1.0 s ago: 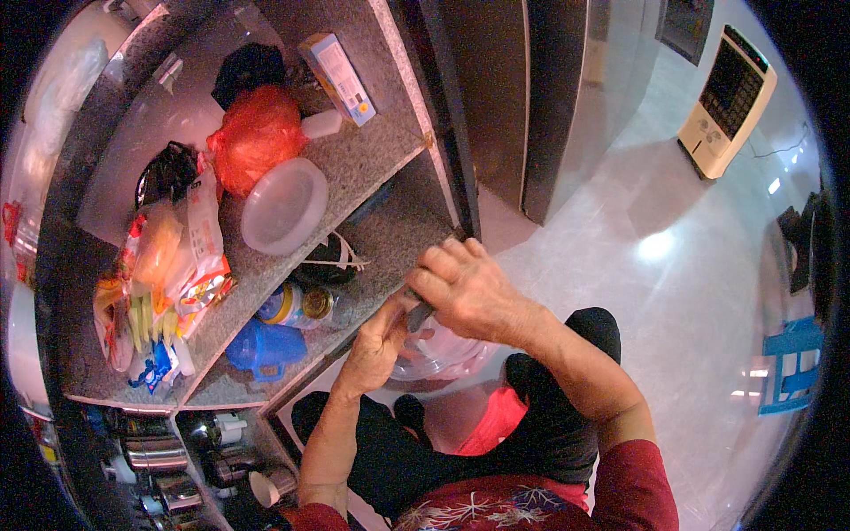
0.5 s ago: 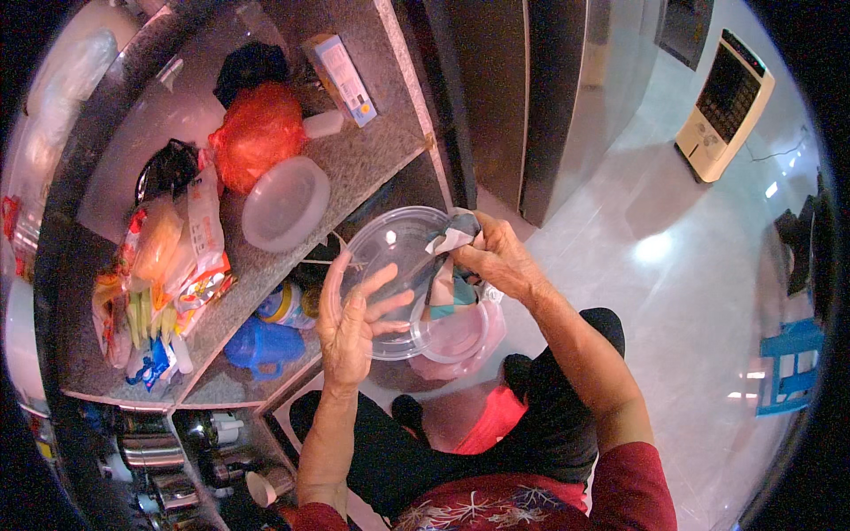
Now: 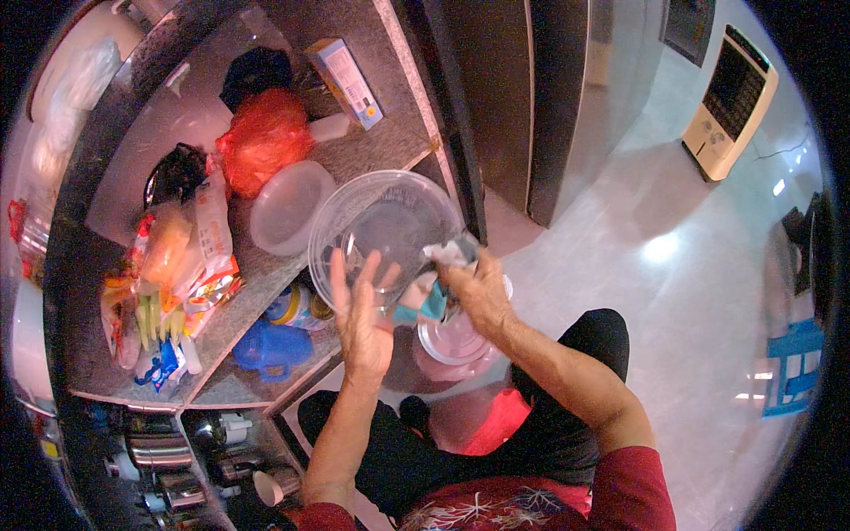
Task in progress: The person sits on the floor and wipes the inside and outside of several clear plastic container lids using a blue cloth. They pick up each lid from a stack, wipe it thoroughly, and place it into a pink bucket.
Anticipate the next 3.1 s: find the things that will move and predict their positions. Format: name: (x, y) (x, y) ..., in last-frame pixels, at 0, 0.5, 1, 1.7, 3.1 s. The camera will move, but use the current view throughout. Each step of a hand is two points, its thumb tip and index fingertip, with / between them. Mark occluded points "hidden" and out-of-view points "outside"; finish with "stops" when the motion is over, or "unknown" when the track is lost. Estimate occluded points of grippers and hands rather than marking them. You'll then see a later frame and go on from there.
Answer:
clear round plastic lid: (386, 246) (389, 283) (398, 270) (420, 280) (434, 290)
blue, grey and white patterned cloth: (438, 279) (410, 301) (442, 267) (429, 267) (394, 290)
left hand: (363, 281)/(336, 256) (356, 277)/(370, 265) (393, 310)/(358, 246) (418, 336)/(393, 257) (355, 291)/(402, 263)
right hand: (442, 269)/(436, 256) (426, 321)/(417, 297) (451, 269)/(459, 219) (428, 261)/(429, 208) (400, 302)/(385, 253)

